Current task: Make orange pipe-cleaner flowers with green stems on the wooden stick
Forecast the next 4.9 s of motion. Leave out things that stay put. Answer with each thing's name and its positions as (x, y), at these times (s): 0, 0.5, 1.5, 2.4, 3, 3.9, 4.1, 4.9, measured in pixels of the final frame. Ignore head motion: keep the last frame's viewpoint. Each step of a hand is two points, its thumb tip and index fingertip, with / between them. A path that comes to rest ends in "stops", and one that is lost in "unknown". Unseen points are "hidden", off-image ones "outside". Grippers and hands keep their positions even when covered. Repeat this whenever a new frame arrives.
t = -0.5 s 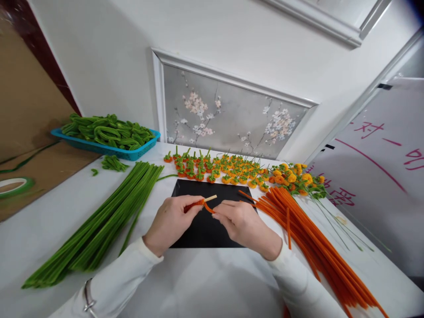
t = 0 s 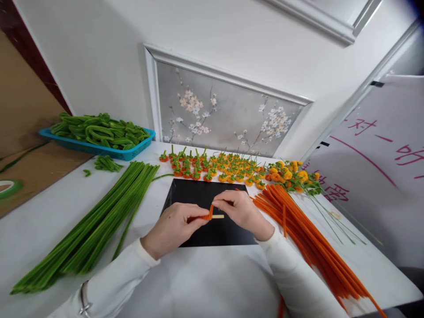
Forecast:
thin wooden stick: (215, 216) (208, 202) (213, 209) (213, 212) (210, 198) (207, 202) (210, 205) (220, 214)
orange pipe cleaner: (207, 216) (201, 205) (202, 210) (205, 214) (203, 203) (202, 206) (203, 210) (212, 215)
left hand: (207, 218)/(212, 222) (200, 207)/(206, 198) (207, 213)/(212, 211) (207, 215)/(212, 216) (206, 210)/(209, 196) (204, 208)/(211, 205) (203, 211)/(212, 208) (214, 218)/(219, 219)
right hand: (214, 202)/(213, 207) (213, 217)/(214, 228) (215, 210)/(217, 222) (213, 206)/(212, 211) (216, 206)/(216, 217) (215, 210)/(210, 209) (215, 210)/(207, 213) (217, 209)/(220, 210)

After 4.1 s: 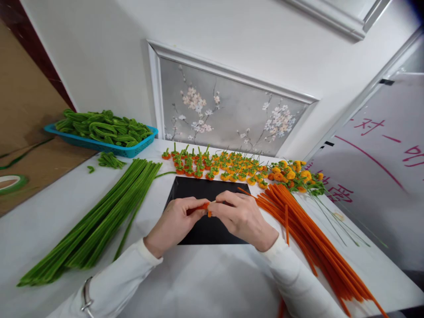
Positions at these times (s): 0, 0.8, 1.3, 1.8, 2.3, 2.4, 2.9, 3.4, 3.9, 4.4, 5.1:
thin wooden stick: (212, 203) (222, 213) (213, 198) (214, 202) (216, 198) (216, 201) (214, 201) (213, 201) (212, 201) (214, 203) (200, 207)
orange pipe cleaner: (205, 208) (215, 213) (206, 202) (205, 205) (206, 205) (209, 207) (204, 212) (202, 209) (212, 201) (213, 203) (206, 207)
left hand: (205, 209)/(215, 206) (216, 216)/(221, 217) (210, 207)/(215, 199) (211, 209)/(217, 204) (210, 208)/(217, 199) (211, 209)/(220, 208) (214, 212)/(217, 218) (208, 210)/(212, 212) (202, 208)/(206, 204) (203, 210)/(207, 206) (206, 207)/(205, 208)
right hand: (217, 208)/(209, 211) (219, 207)/(222, 208) (213, 204)/(212, 209) (209, 205)/(214, 208) (213, 202)/(216, 211) (215, 201)/(218, 212) (212, 200)/(217, 208) (212, 205)/(208, 210) (230, 194)/(228, 198) (226, 194)/(226, 202) (211, 204)/(217, 216)

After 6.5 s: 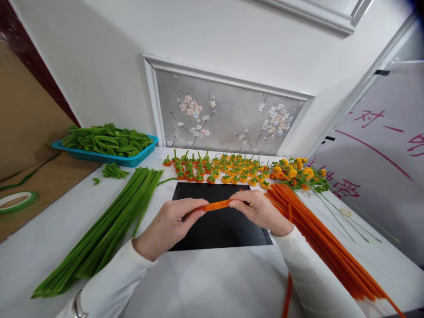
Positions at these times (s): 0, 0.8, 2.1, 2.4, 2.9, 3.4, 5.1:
thin wooden stick: (216, 206) (215, 210) (207, 212) (205, 214) (215, 213) (222, 204) hidden
orange pipe cleaner: (216, 206) (215, 210) (206, 212) (203, 214) (205, 216) (199, 209) (202, 213)
left hand: (202, 210)/(210, 204) (203, 216)/(205, 221) (201, 214)/(209, 203) (207, 217)/(209, 216) (210, 217)/(218, 213) (200, 209)/(205, 210) (213, 207)/(213, 202)
right hand: (230, 202)/(233, 210) (230, 205)/(228, 207) (223, 210)/(216, 209) (223, 210)/(215, 210) (217, 213)/(219, 215) (240, 199)/(242, 205) (181, 197)/(176, 202)

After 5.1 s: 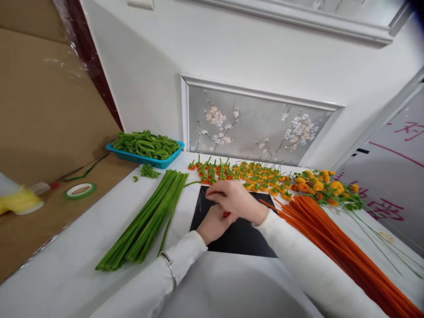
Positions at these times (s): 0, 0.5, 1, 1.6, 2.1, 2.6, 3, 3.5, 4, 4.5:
orange pipe cleaner: (226, 214) (228, 212) (231, 210) (229, 200) (233, 208) (232, 204) (236, 209) (233, 208) (240, 204) (240, 207)
green pipe cleaner: (172, 216) (179, 210) (287, 191) (285, 209) (279, 210) (270, 208) (267, 209) (267, 208) (265, 206) (261, 207)
right hand: (211, 196)/(206, 200) (171, 222)/(170, 230) (237, 197)/(232, 197) (266, 202)/(259, 202) (258, 206)/(252, 207) (262, 205)/(253, 203) (256, 208)/(248, 207) (261, 206)/(254, 206) (265, 204)/(258, 203) (260, 207)/(252, 205)

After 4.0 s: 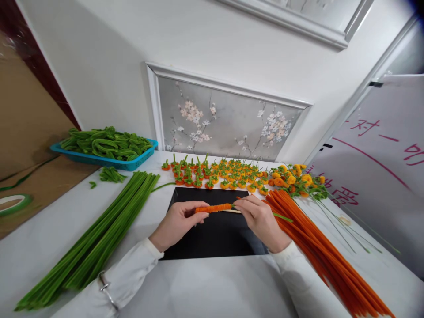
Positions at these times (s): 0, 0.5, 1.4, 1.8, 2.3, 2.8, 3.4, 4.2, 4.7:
orange pipe cleaner: (213, 208) (213, 212) (217, 213) (215, 216) (217, 218) (216, 222) (207, 202) (205, 200) (206, 193)
green pipe cleaner: (240, 208) (235, 209) (235, 208) (232, 211) (232, 210) (229, 215) (224, 212) (230, 200) (229, 192)
left hand: (210, 213)/(211, 205) (211, 216)/(213, 209) (210, 224)/(215, 212) (212, 232)/(219, 227) (214, 231)/(218, 226) (219, 232)/(213, 245) (198, 203)/(204, 197) (194, 203)/(198, 198) (201, 206)/(204, 191)
right hand: (239, 206)/(232, 206) (233, 210)/(225, 209) (235, 210)/(230, 211) (232, 212)/(227, 215) (238, 207)/(229, 207) (232, 212)/(224, 216) (241, 218)/(225, 223) (242, 205)/(231, 197) (244, 212)/(233, 208)

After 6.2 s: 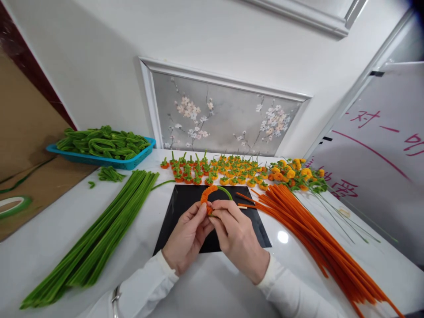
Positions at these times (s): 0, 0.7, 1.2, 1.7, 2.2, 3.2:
orange pipe cleaner: (205, 195) (204, 205) (207, 208) (205, 206) (203, 204) (206, 208)
green pipe cleaner: (225, 190) (219, 193) (219, 193) (220, 194) (215, 195) (216, 197)
left hand: (209, 205)/(211, 207) (207, 209)/(207, 193) (212, 212)/(211, 199) (212, 210)/(211, 198) (208, 206)/(204, 196) (208, 208)/(208, 197)
right hand: (218, 218)/(209, 215) (223, 220)/(216, 216) (222, 219)/(215, 209) (226, 224)/(213, 214) (228, 223)/(216, 205) (227, 224)/(217, 208)

